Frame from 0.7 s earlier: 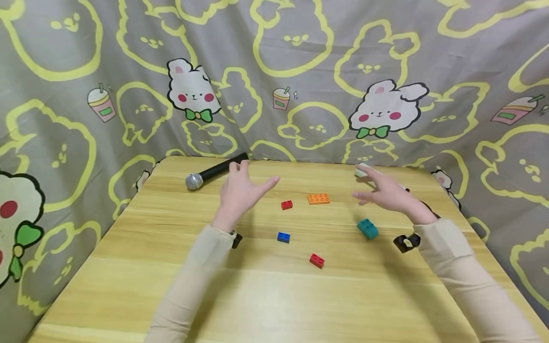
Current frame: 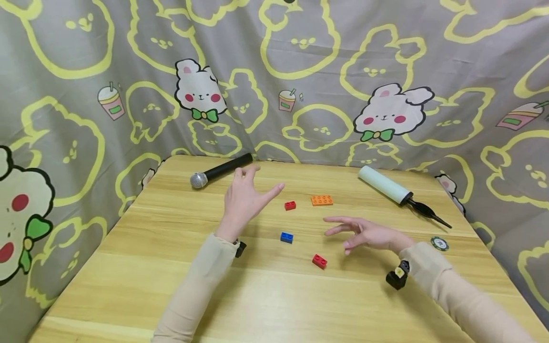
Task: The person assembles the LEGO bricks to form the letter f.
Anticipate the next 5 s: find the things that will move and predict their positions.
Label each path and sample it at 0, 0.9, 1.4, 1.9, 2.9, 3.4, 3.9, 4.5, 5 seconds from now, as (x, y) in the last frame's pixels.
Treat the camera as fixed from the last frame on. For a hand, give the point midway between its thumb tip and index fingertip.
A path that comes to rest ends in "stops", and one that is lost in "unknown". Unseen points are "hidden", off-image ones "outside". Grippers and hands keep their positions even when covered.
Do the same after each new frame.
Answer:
blue LEGO brick: (287, 237) (287, 237) (287, 237) (287, 234) (285, 230) (284, 227) (288, 223) (300, 228) (307, 233)
red LEGO brick: (319, 261) (319, 261) (319, 261) (319, 261) (319, 261) (318, 259) (312, 254) (310, 246) (309, 248)
left hand: (272, 176) (281, 211) (285, 228) (288, 232) (286, 235) (286, 232) (290, 228) (302, 232) (310, 239)
right hand: (336, 233) (322, 252) (321, 253) (320, 254) (318, 256) (316, 258) (310, 253) (308, 246) (308, 246)

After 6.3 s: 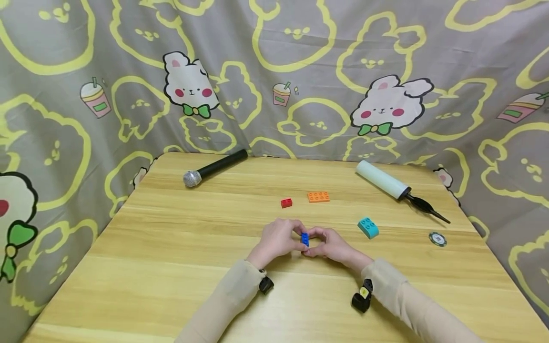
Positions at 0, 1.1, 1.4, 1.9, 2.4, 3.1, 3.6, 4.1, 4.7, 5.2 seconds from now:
right hand: (304, 247) (304, 246) (305, 247) (304, 248) (304, 247) (305, 247) (317, 214) (323, 195) (322, 198) (321, 201)

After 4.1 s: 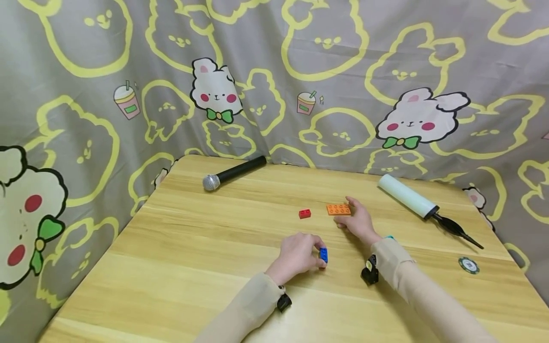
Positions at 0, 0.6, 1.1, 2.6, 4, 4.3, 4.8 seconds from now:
orange LEGO plate: (338, 209) (337, 210) (338, 211) (330, 255) stops
right hand: (344, 207) (343, 210) (342, 214) (334, 258) stops

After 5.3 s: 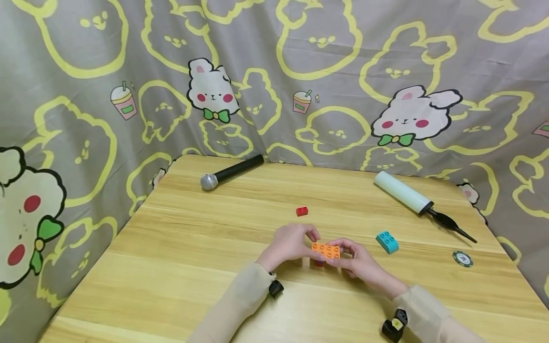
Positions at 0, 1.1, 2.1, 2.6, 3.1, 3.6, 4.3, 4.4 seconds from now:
small red LEGO brick: (302, 212) (302, 212) (301, 216) (310, 216) (322, 246) (320, 248) stops
left hand: (323, 252) (306, 210) (302, 219) (310, 221) (323, 253) stops

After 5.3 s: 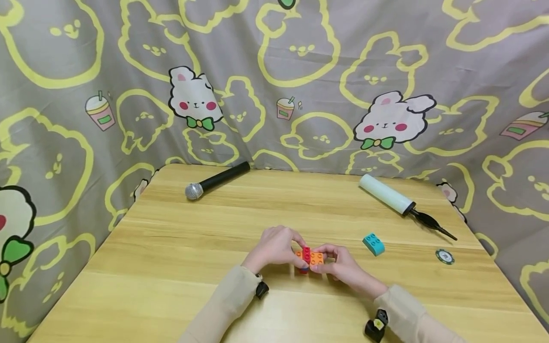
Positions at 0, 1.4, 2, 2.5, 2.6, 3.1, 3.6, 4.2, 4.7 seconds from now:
teal curved LEGO brick: (373, 244) (373, 244) (375, 243) (375, 242) (375, 243) (374, 242) (349, 241) (319, 246) (315, 249)
right hand: (312, 263) (322, 256) (374, 238) (377, 245) (377, 245) (375, 244) (348, 243) (318, 249) (314, 252)

